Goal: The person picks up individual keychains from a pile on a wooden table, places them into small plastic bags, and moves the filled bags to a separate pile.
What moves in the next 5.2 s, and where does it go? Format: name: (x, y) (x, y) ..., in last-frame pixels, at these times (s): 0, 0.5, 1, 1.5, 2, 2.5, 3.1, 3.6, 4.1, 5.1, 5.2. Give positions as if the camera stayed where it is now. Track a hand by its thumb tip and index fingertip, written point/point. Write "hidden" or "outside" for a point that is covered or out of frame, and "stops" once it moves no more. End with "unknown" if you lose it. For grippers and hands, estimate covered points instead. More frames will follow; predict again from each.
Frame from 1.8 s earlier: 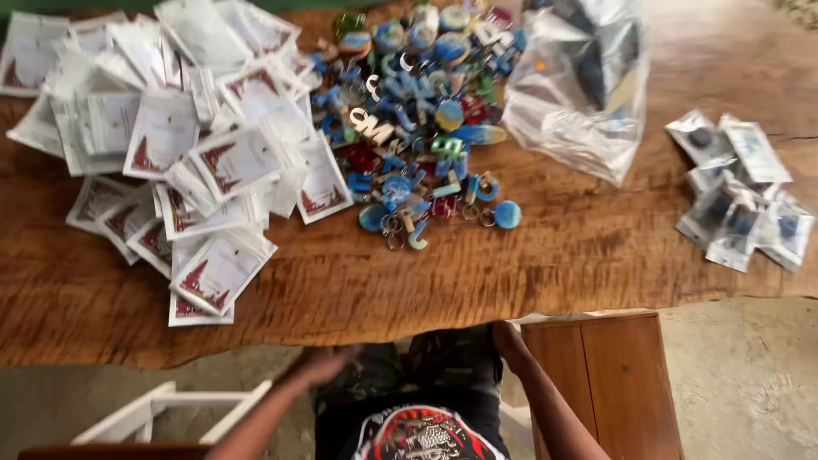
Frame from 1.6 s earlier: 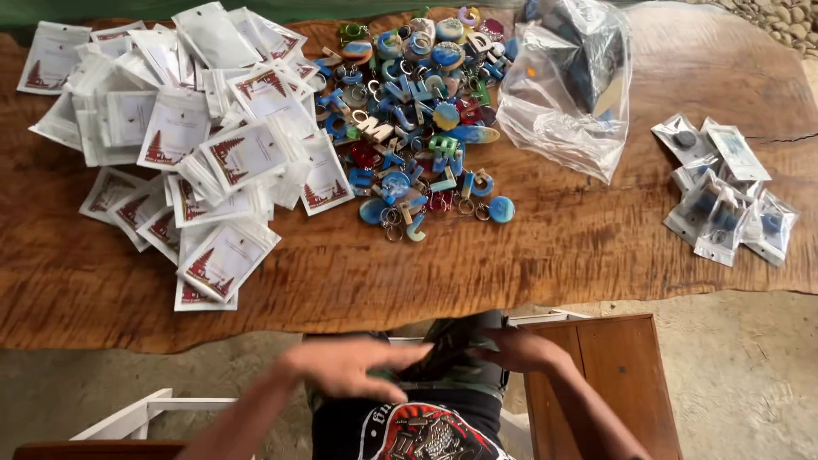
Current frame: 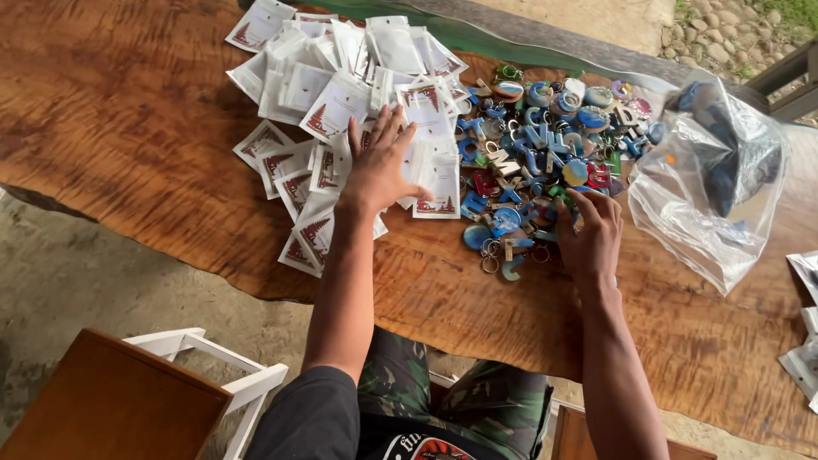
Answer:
small printed zip bag: hidden (450, 163) (529, 204) (520, 192) (522, 204) (524, 197) (523, 200) (530, 205) stops
green letter keychain: (560, 194) (560, 194) (560, 194) (574, 194) (583, 201) (577, 197) (560, 201) (543, 205) (535, 212) stops
left hand: (439, 201)/(416, 127) (478, 188)/(461, 136) (546, 247)/(548, 172) (530, 225)/(540, 163) (536, 236)/(542, 178) (539, 233)/(542, 167) (539, 231)/(543, 172) (537, 237)/(551, 178) (539, 242)/(554, 180) stops
right hand: (561, 206)/(569, 191) (564, 205)/(569, 194) (568, 206)/(573, 194) (588, 197)/(586, 191) (610, 195)/(595, 196) (594, 199)/(596, 200) (578, 201)/(579, 199) (559, 209)/(562, 193) (561, 211)/(565, 200) stops

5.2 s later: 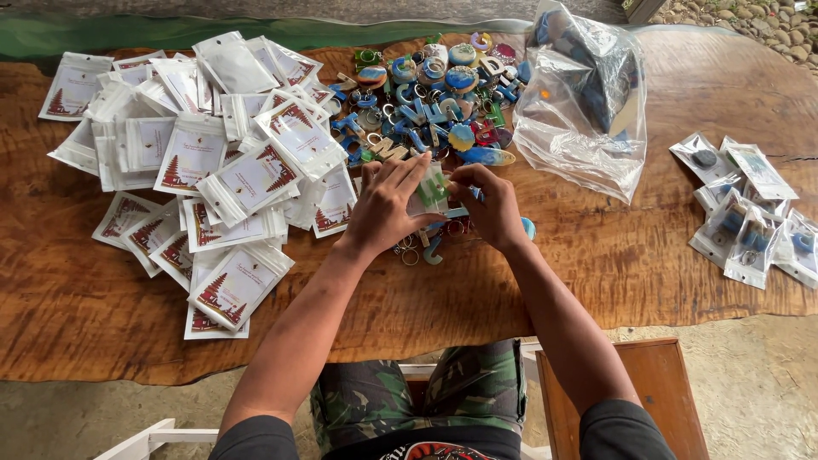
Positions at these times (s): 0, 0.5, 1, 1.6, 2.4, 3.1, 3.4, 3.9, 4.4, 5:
small printed zip bag: (424, 192) (424, 187) (424, 188) (423, 186) (421, 187) (421, 195) (427, 197) (422, 187) (425, 197) (431, 210)
green letter keychain: (432, 192) (430, 184) (430, 187) (424, 186) (419, 192) (421, 202) (426, 204) (417, 196) (426, 201) (432, 213)
left hand: (447, 222)/(431, 157) (448, 218)/(428, 157) (452, 217)/(430, 156) (450, 217)/(431, 153) (451, 217)/(434, 155) (451, 223)/(440, 161) (455, 231)/(446, 166) (453, 212)/(430, 152) (427, 188)/(422, 156) (431, 180)/(434, 181)
right hand: (449, 186)/(449, 179) (448, 185)/(446, 176) (443, 187)/(447, 184) (447, 190)/(444, 181) (448, 190)/(451, 177) (437, 199)/(434, 188) (442, 202)/(440, 191) (436, 202)/(430, 183) (455, 184)/(442, 185) (446, 191)/(442, 182)

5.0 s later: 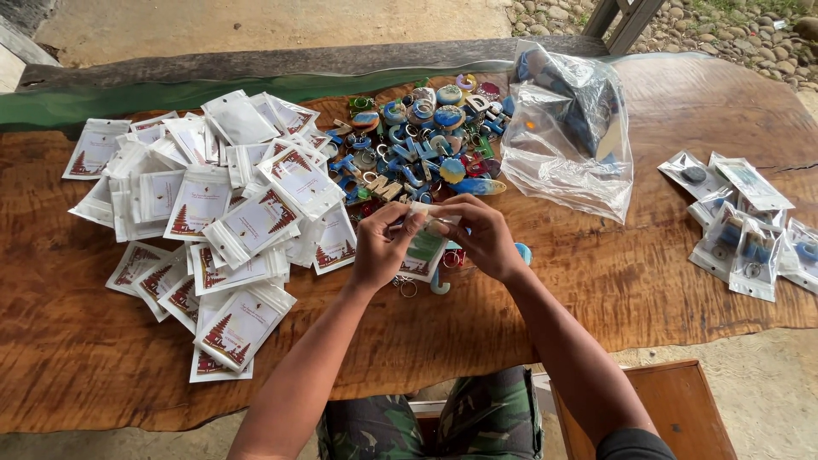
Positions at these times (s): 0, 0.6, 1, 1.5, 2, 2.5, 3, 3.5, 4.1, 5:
right hand: (436, 223)/(431, 215) (433, 236)/(435, 236) (436, 228)/(434, 217) (445, 209)/(442, 211) (443, 209)/(441, 215) (438, 220)/(443, 227) (435, 223)/(438, 232) (436, 226)/(437, 230) (441, 220)/(441, 229) (449, 205)/(446, 225)

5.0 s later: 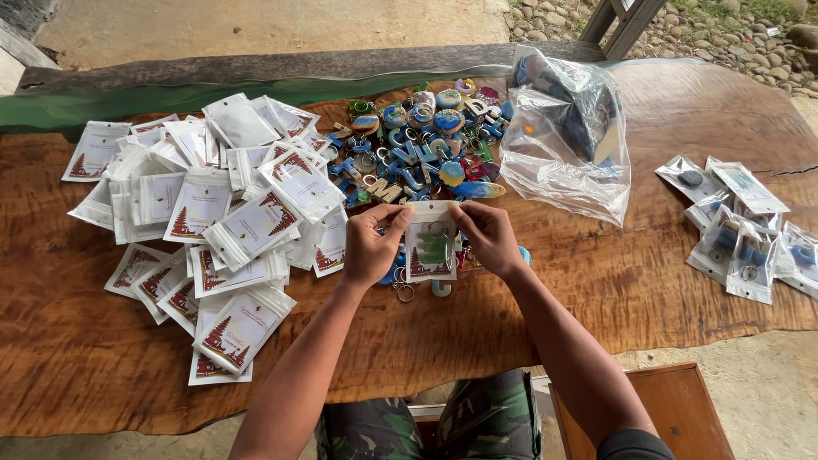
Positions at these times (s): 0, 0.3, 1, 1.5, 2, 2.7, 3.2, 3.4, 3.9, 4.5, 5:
small printed zip bag: (431, 240) (430, 238) (433, 229) (433, 227) (561, 220) (664, 238) (674, 239) stops
green letter keychain: (432, 248) (432, 244) (437, 235) (440, 232) (571, 224) (671, 244) stops
left hand: (410, 212)/(414, 213) (407, 207)/(415, 209) (412, 210)/(413, 204) (416, 221)/(413, 207) (427, 224)/(429, 212) (427, 220)/(424, 208) (422, 218)/(424, 211) (416, 216)/(419, 206) (404, 219)/(407, 208) (403, 218)/(407, 212) (405, 225)/(402, 209)
right hand: (449, 208)/(446, 227) (446, 209)/(444, 225) (436, 214)/(438, 225) (451, 233)/(455, 226) (582, 221)/(591, 210) (684, 238)/(714, 233) (670, 217)/(677, 215) (573, 205)/(577, 204) (443, 226)/(443, 215) (425, 215)/(417, 204) (259, 255)/(236, 208)

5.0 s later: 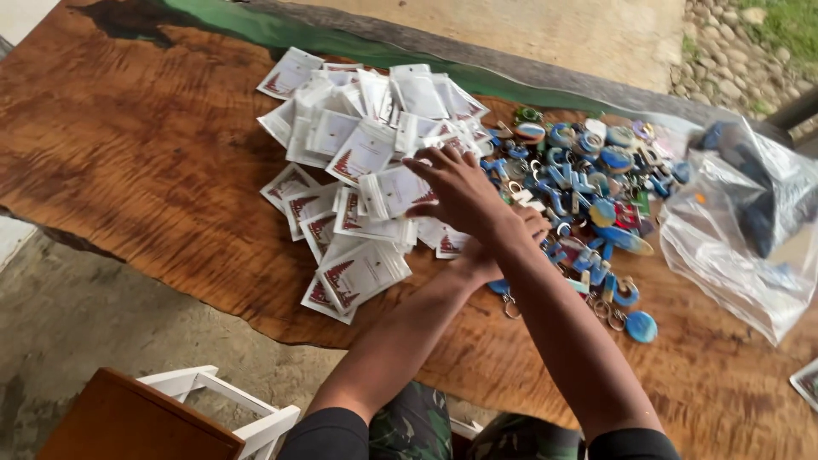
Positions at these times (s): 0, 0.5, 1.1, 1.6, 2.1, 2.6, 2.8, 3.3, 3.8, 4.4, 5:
small printed zip bag: (399, 192) (408, 189) (593, 222) (568, 243) (553, 241) (553, 240) (552, 240) (551, 239) (552, 236) (536, 224) (529, 210)
left hand: (539, 242)/(541, 226) (528, 224)/(530, 208) (542, 213)/(547, 213) (559, 225)/(564, 201) (581, 281)/(576, 195) (572, 269)/(580, 200) (575, 269)/(573, 202) (577, 266)/(581, 210) (573, 265)/(583, 214) (552, 253)/(559, 200) (543, 236)/(545, 184)
right hand: (409, 215)/(408, 166) (409, 222)/(411, 163) (600, 234)/(613, 223) (596, 247)/(609, 226) (584, 248)/(588, 239) (578, 251)/(585, 234) (573, 254)/(586, 233) (571, 259)/(571, 250) (562, 256)/(564, 250) (595, 244)/(593, 236) (559, 263)/(559, 240)

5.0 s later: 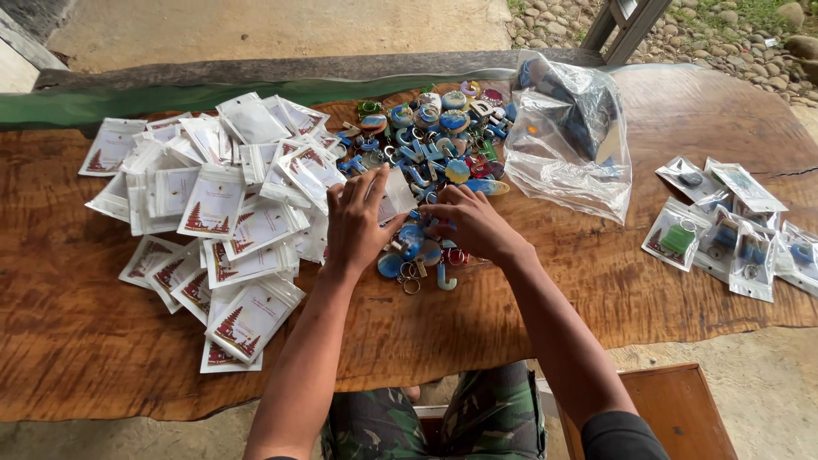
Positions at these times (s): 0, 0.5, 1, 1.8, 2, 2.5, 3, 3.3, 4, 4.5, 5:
small printed zip bag: (390, 195) (390, 195) (395, 197) (406, 211) (409, 212) (415, 214) (416, 214) (416, 216) (421, 220) (421, 219) (417, 214)
blue letter keychain: hidden (456, 196) (463, 184) (451, 192) (448, 197) (434, 215) (425, 216) (420, 218) (421, 226) (417, 226) (413, 218)
left hand: (408, 213)/(386, 168) (409, 212)/(388, 168) (413, 216)/(391, 169) (425, 229)/(413, 183) (427, 231)/(415, 185) (430, 235)/(422, 188) (432, 234)/(421, 189) (434, 236)/(422, 191) (437, 242)/(429, 192) (436, 238)/(427, 190) (435, 233)/(417, 184)
right hand: (428, 232)/(422, 212) (449, 208)/(454, 174) (460, 197)/(457, 176) (454, 194)/(451, 177) (451, 202)/(445, 186) (438, 215)/(438, 199) (434, 212)/(438, 201) (434, 216)/(432, 209) (439, 219)/(443, 205) (437, 217)/(443, 201) (442, 212)/(440, 193)

